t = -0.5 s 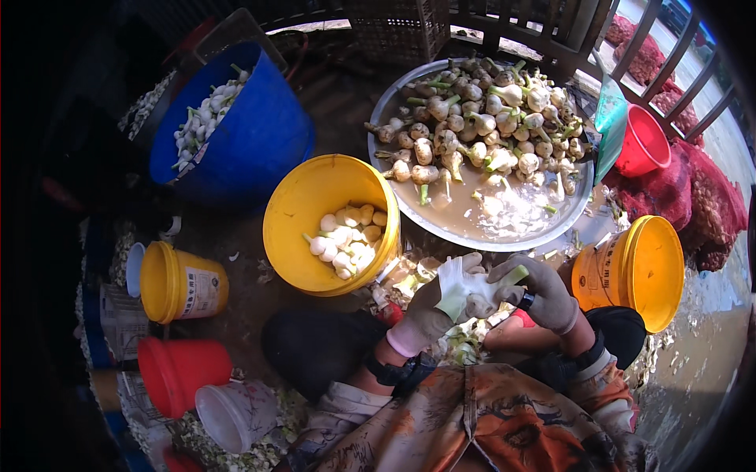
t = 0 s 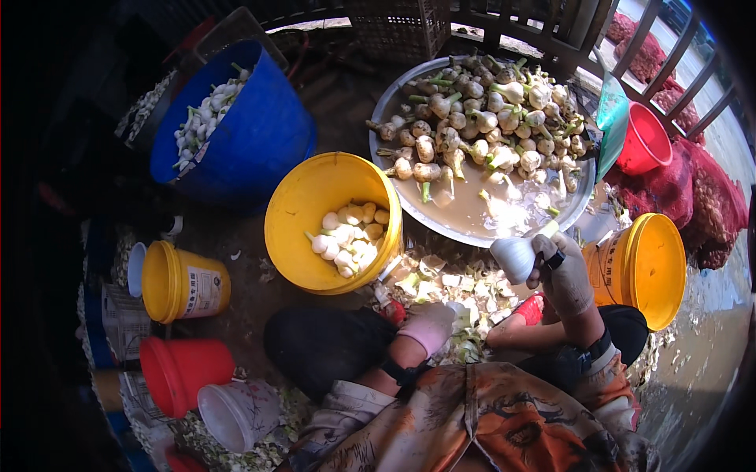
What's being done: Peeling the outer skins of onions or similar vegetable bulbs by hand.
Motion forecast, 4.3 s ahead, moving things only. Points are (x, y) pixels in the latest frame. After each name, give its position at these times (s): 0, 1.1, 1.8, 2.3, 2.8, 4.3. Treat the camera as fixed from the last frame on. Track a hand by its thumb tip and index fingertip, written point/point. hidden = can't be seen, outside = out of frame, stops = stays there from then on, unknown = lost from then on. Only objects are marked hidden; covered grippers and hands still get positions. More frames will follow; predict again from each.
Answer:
white garlic bulb with green stem: (515, 257) (473, 266) (458, 269) (462, 277) (477, 282) (490, 280)
small dark-handled knife: (554, 261) (502, 258) (487, 272) (500, 274) (521, 293) (522, 274)
left hand: (459, 330)/(456, 316) (487, 278)/(468, 250) (474, 287)/(442, 244) (456, 283)/(462, 254) (485, 287)/(476, 260) (482, 296)/(478, 285)
right hand: (534, 239)/(527, 250) (482, 247)/(478, 253) (468, 263)/(463, 261) (483, 265)/(476, 262) (494, 283)/(488, 261) (503, 262)/(503, 258)

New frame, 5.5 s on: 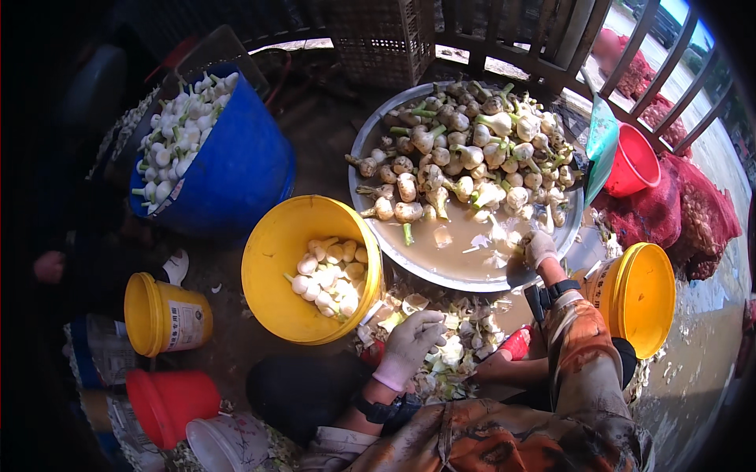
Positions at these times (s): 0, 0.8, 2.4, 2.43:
white garlic bulb with green stem: (520, 245) (477, 276) (468, 335) (465, 335)
small dark-handled knife: hidden (503, 276) (501, 338) (498, 339)
left hand: (438, 324)/(440, 316) (452, 327)/(439, 306) (458, 357)/(446, 323) (457, 355)/(444, 318)
right hand: (525, 239)/(527, 238) (485, 274)/(478, 274) (482, 332)/(478, 318) (479, 337)/(473, 323)

